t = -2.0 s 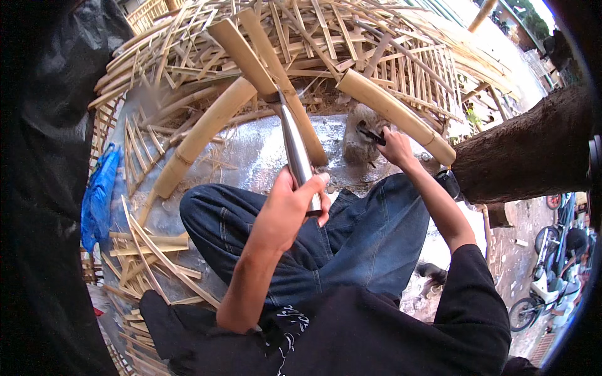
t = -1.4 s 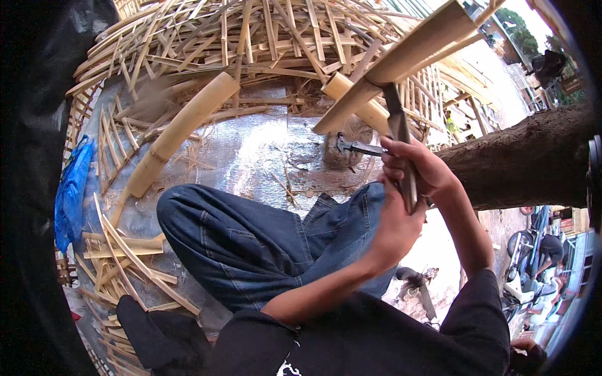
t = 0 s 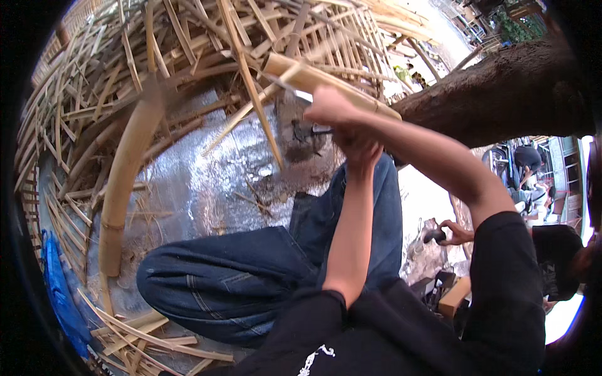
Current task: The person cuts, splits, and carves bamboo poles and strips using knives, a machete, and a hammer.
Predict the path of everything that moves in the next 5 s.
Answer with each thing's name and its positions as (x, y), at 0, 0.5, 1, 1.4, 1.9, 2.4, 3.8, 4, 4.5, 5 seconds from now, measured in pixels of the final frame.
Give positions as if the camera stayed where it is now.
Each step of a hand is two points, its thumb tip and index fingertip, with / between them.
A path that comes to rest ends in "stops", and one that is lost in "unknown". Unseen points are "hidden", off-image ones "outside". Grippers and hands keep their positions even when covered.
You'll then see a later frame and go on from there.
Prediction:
steel-handled knife: (301, 95) (323, 144) (328, 175) (294, 169) (305, 183) (291, 203) (291, 203) (291, 203) (291, 203) (283, 202)
black-handled machete: (434, 235) (434, 235) (434, 235) (434, 235) (434, 235) (510, 212) (340, 179) (311, 180) (378, 185) (384, 203)
wide split bamboo slat: (246, 75) (252, 112) (238, 100) (200, 78) (197, 90) (186, 101) (237, 134) stops
narrow bamboo strip: (259, 100) (252, 139) stops
left hand: (340, 129)/(351, 138) (344, 201)/(343, 209) (229, 165)/(209, 153) (176, 169)/(157, 156) (176, 163)/(158, 155) (172, 175)/(159, 166) (316, 279)/(304, 254) (329, 280)/(317, 257) (376, 253)/(364, 228) (281, 225)/(271, 228)
right hand: (311, 111)/(320, 110) (315, 155)/(324, 162) (324, 179)/(328, 184) (302, 184)/(305, 186) (318, 211)/(322, 199) (506, 216)/(505, 192) (322, 308)/(313, 290) (328, 303)/(317, 285) (368, 222)/(366, 216) (391, 246)/(388, 241)

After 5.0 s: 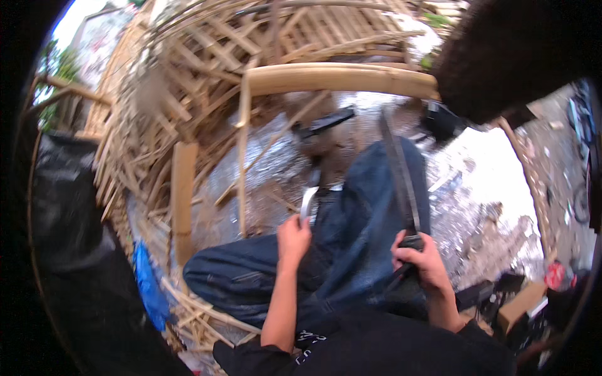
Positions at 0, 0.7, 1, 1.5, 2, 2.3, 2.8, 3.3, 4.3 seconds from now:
steel-handled knife: (309, 196) (349, 172) (447, 199) (465, 219) stops
black-handled machete: (404, 193) (471, 197) (514, 206) (520, 188) (421, 161) (423, 165) (388, 112) (278, 215) (301, 211)
wide split bamboo slat: (243, 146) (243, 146) (243, 146) (243, 146) (233, 128) (203, 128) (133, 140) (189, 180) (203, 211)
narrow bamboo strip: (271, 144) (271, 144) (271, 144) (271, 144) (271, 144) (239, 149) (185, 156) (230, 180) (240, 194)
left hand: (308, 218)/(302, 221) (329, 214)/(328, 206) (439, 218)/(435, 216) (353, 195)/(342, 185) (234, 172)/(229, 172) (210, 183)/(211, 181) (153, 188)/(153, 183) (180, 182)/(182, 182) (206, 277)/(192, 254)
right hand: (397, 251)/(400, 244) (451, 283)/(446, 277) (480, 286)/(482, 272) (488, 260)/(486, 251) (422, 241)/(424, 237) (420, 244)/(422, 240) (386, 246)/(391, 239) (331, 262)/(344, 259) (349, 256)/(363, 253)

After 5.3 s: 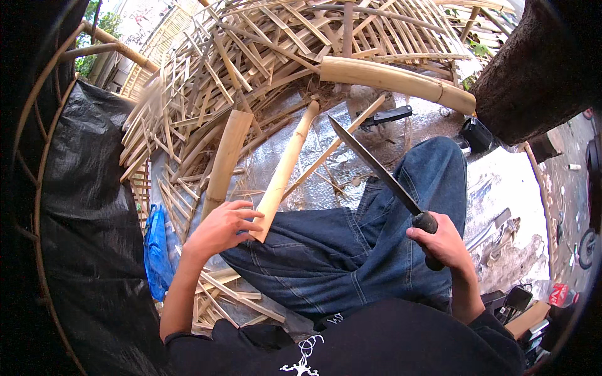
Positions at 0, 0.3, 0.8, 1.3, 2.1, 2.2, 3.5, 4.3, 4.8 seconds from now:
black-handled machete: (388, 179) (389, 162) (384, 150) (365, 203) (334, 145) (343, 144) (262, 196) (245, 279) (253, 270)
wide split bamboo slat: (288, 164) (298, 148) (289, 69) (277, 69) (269, 68) (281, 69) (135, 205) (155, 220) (160, 221)
narrow bamboo strip: (334, 146) (346, 130) (329, 103) (311, 85) (327, 86) (321, 93) (169, 223) stops
left hand: (247, 238)/(261, 230) (274, 185)/(281, 171) (241, 31)/(237, 31) (222, 4)/(220, 6) (211, 14)/(209, 14) (222, 13)/(219, 13) (82, 176)/(79, 177) (111, 190)/(113, 195) (116, 180)/(117, 186)
right hand: (410, 231)/(420, 235) (412, 225)/(420, 231) (392, 215)/(395, 220) (391, 254)/(400, 246) (345, 181)/(352, 183) (351, 179)/(359, 181) (307, 248)/(319, 244) (303, 306)/(304, 288) (293, 294)/(294, 275)

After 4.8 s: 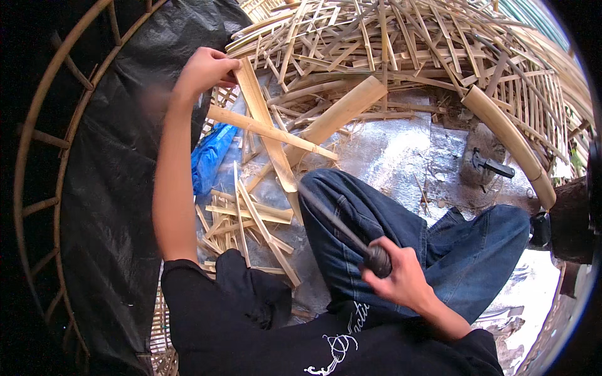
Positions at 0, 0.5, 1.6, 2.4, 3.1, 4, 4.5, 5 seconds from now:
black-handled machete: (339, 226) (329, 177) (236, 240) (494, 206) (540, 95) (529, 86) (495, 54) (401, 56)
wide split bamboo slat: (265, 127) (261, 131) (104, 159) (407, 11) (508, 107) (502, 115) (519, 116) (463, 104)
narrow bamboo strip: (273, 133) (299, 122) (270, 198) hidden hidden hidden hidden hidden
left hand: (243, 62)/(237, 69) (232, 64)/(231, 71) (45, 121)/(41, 121) outside (503, 56)/(491, 45) (483, 58)/(480, 39) (450, 135)/(450, 122) (378, 138)/(389, 144)
right hand: (363, 269)/(373, 252) (363, 250)/(373, 237) (240, 262)/(255, 249) (487, 277)/(486, 283) (548, 189)/(527, 202) (521, 168)/(520, 168) (489, 144)/(495, 142) (459, 155)/(460, 136)

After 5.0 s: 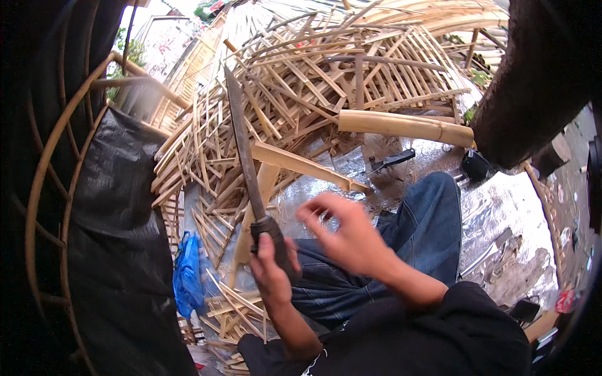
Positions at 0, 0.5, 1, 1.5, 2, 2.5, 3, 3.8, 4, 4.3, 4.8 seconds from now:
black-handled machete: (247, 169) (257, 164) (250, 133) (262, 121) (254, 125) (267, 129) (274, 135) (276, 145) (285, 162) (283, 148) (285, 153)
black claw hammer: (392, 160) (392, 160) (392, 160) (394, 161) (407, 161) (422, 9) (380, 15) outside (392, 26) (391, 56) (407, 69)
wide split bamboo slat: (306, 166) (304, 161) (309, 154) (316, 145) (302, 150) (298, 158) (294, 165) (291, 169) (294, 178) stops
left hand: (254, 235)/(274, 225) (261, 243)/(249, 236) (219, 196)/(206, 184) (225, 175)/(216, 171) (235, 168)/(217, 161) (264, 176)/(233, 160) (264, 193)/(240, 174) (255, 201)/(235, 185) (263, 211)/(243, 192) stops
right hand: (303, 216)/(306, 197) (298, 174)/(306, 174) (303, 155)/(305, 151) (400, 168)/(398, 152) (403, 165)/(409, 160) (435, 32)/(426, 47) (388, 52)/(388, 59) (394, 48)/(399, 59) (401, 53)/(410, 67) (401, 64)/(421, 88) (417, 65)/(423, 91)

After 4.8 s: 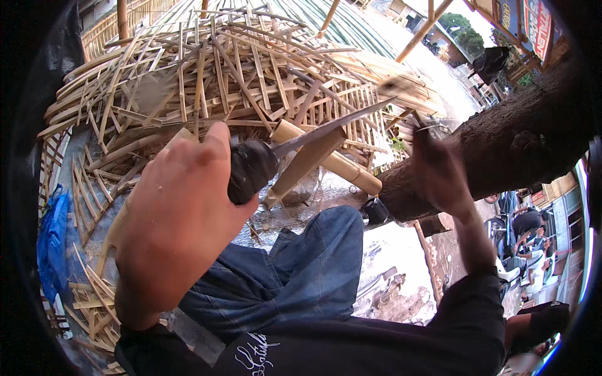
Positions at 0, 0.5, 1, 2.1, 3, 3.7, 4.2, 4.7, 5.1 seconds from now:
black-handled machete: (309, 137) (317, 151) (318, 145) (317, 147) (325, 153) (325, 147) (317, 142) (301, 134) (260, 128)
black claw hammer: (420, 127) (465, 96) (414, 137) (500, 104) (464, 119) (528, 118) (524, 121) (397, 160) (317, 185)
wide split bamboo slat: (304, 165) (315, 163) (311, 167) (315, 164) (325, 167) (316, 168) (311, 167) (304, 160) (283, 148)
left hand: (239, 188)/(217, 159) (246, 200)/(228, 166) (245, 192)/(230, 150) (249, 204)/(234, 159) (251, 213)/(241, 163) (242, 195)/(235, 140) (236, 191)/(229, 133) (229, 178)/(220, 120) (273, 212)/(260, 207)
right hand: (438, 131)/(423, 145) (458, 126)/(444, 141) (410, 159)/(404, 169) (463, 136)/(446, 147) (453, 145)/(438, 160) (486, 144)/(472, 156) (479, 146)/(462, 163) (392, 181)/(394, 193) (316, 192)/(325, 187)

